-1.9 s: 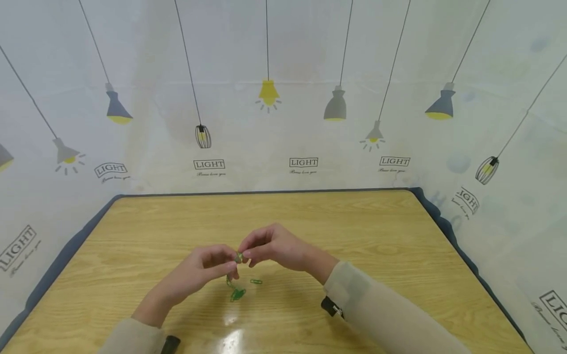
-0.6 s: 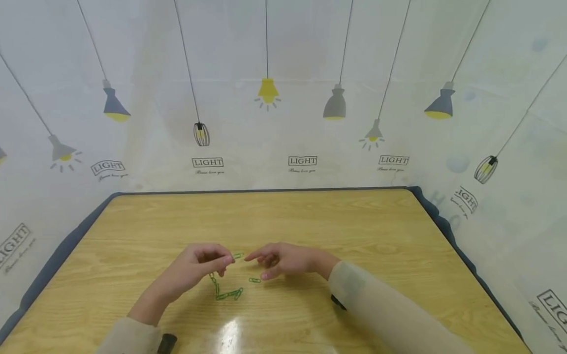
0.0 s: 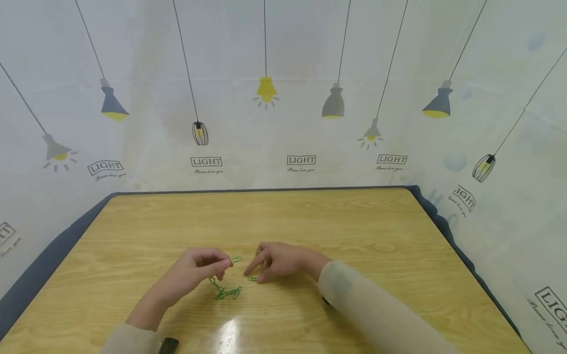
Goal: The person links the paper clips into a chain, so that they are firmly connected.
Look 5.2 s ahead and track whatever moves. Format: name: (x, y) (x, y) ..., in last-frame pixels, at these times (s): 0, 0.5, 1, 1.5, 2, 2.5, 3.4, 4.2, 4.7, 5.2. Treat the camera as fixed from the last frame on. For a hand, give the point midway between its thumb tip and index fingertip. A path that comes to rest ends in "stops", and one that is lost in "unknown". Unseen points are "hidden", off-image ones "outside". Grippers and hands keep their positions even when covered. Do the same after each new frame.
green paper clip chain: (222, 288) (222, 289) (220, 288) (220, 288) (232, 283) (240, 283) (254, 284) (260, 279) stops
single green paper clip: (252, 279) (252, 278) (253, 280) (263, 265) (268, 251) (285, 245) stops
left hand: (234, 259) (233, 260) (233, 260) (235, 258) (250, 255) (263, 253) (279, 252) (284, 250) stops
right hand: (253, 272) (254, 273) (259, 273) (268, 260) (266, 241) (285, 231) (293, 233) (287, 237) stops

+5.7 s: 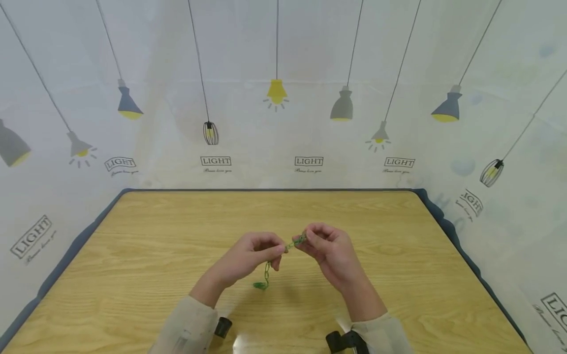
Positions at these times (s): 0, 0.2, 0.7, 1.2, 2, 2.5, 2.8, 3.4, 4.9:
green paper clip chain: (268, 269) (263, 266) (280, 244) (287, 239) (284, 233) (285, 229) (285, 229) (288, 233) (278, 268)
single green paper clip: (301, 239) (308, 233) (318, 226) (332, 223) (339, 218) (341, 219) (341, 218) (344, 223) hidden
left hand: (286, 247) (283, 245) (274, 247) (257, 247) (241, 240) (237, 236) (236, 235) (232, 231) (278, 250)
right hand: (304, 230) (310, 226) (323, 219) (335, 214) (343, 210) (345, 210) (346, 210) (347, 213) (288, 238)

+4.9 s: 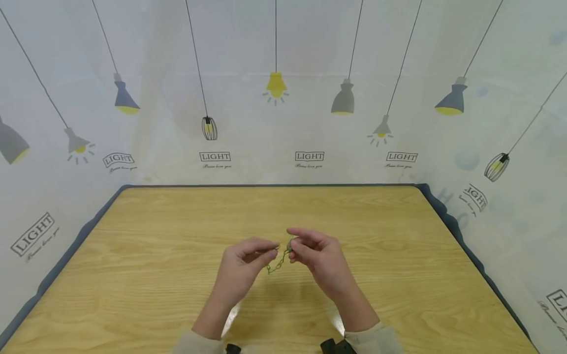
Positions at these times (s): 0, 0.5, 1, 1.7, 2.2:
green paper clip chain: (278, 265) (278, 264) (284, 251) (289, 251) (289, 250)
left hand: (279, 246) (284, 243) (290, 231) (292, 227) (292, 224)
right hand: (289, 234) (288, 236) (296, 222) stops

